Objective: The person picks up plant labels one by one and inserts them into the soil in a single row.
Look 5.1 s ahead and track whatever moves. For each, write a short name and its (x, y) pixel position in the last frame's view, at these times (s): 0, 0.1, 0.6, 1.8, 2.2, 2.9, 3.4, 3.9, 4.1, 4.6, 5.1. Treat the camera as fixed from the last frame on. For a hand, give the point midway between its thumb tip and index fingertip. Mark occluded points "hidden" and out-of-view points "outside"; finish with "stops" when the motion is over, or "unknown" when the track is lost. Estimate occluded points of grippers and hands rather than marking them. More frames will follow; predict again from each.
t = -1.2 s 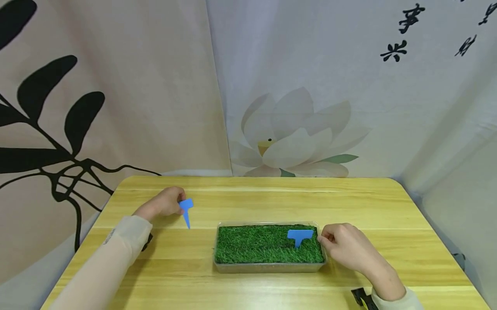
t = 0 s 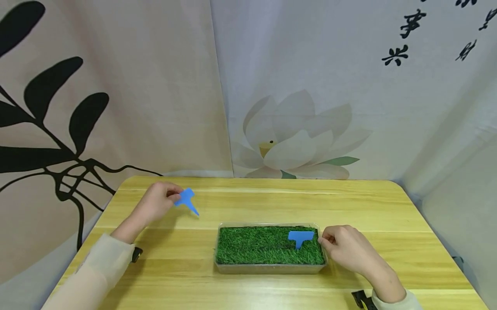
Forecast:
blue T-shaped plant label: (186, 199) (186, 197) (194, 191) (222, 205) (229, 211) (245, 224) (252, 231) (255, 235) (257, 235) (260, 235) (264, 235)
left hand: (180, 195) (179, 193) (184, 190) (211, 207) (219, 212) (236, 224) (245, 229) (249, 233) (250, 232) (255, 231) (260, 232)

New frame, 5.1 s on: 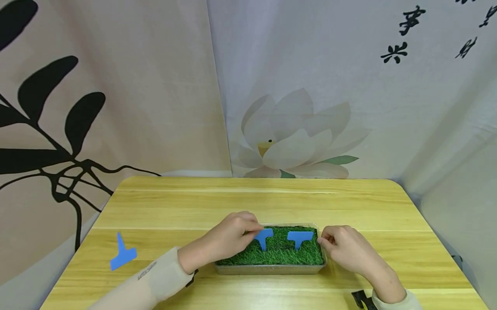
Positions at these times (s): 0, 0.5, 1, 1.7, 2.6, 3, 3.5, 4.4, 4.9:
left hand: (259, 232) (263, 234) (265, 234) (266, 235) (268, 235) (266, 230) (246, 220) (196, 207) (159, 208)

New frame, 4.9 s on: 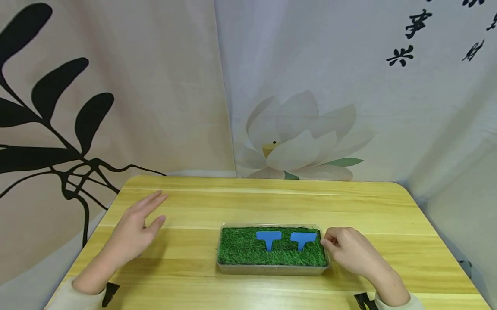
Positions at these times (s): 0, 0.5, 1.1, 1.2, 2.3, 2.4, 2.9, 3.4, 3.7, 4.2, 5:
blue T-shaped plant label: (129, 251) (129, 251) (128, 249) (129, 249) (142, 237) (143, 237) (146, 239) (145, 236) (147, 238) (151, 238) (150, 237)

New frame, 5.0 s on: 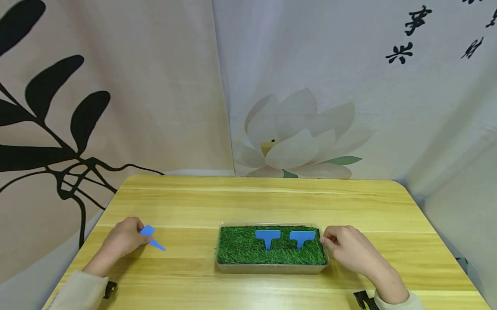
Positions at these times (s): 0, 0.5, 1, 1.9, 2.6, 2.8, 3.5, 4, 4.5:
blue T-shaped plant label: (148, 237) (148, 239) (148, 227) (157, 202) (176, 200) (182, 200) (197, 208) (207, 215) (215, 223)
left hand: (145, 236) (142, 232) (140, 223) (146, 200) (163, 201) (169, 203) (186, 209) (195, 215) (206, 222)

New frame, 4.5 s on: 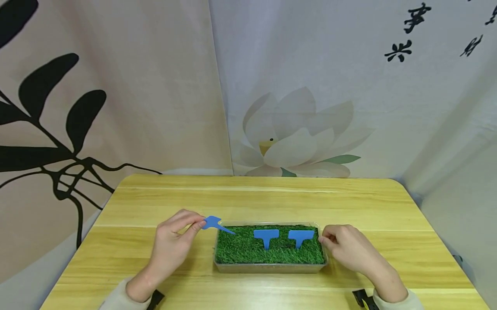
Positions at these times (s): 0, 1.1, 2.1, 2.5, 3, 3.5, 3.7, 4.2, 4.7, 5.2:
blue T-shaped plant label: (214, 223) (225, 234) (228, 238) (231, 239) (233, 238) stops
left hand: (204, 222) (217, 233) (223, 235) (227, 236) (230, 235) (230, 235) (230, 234) (230, 234) stops

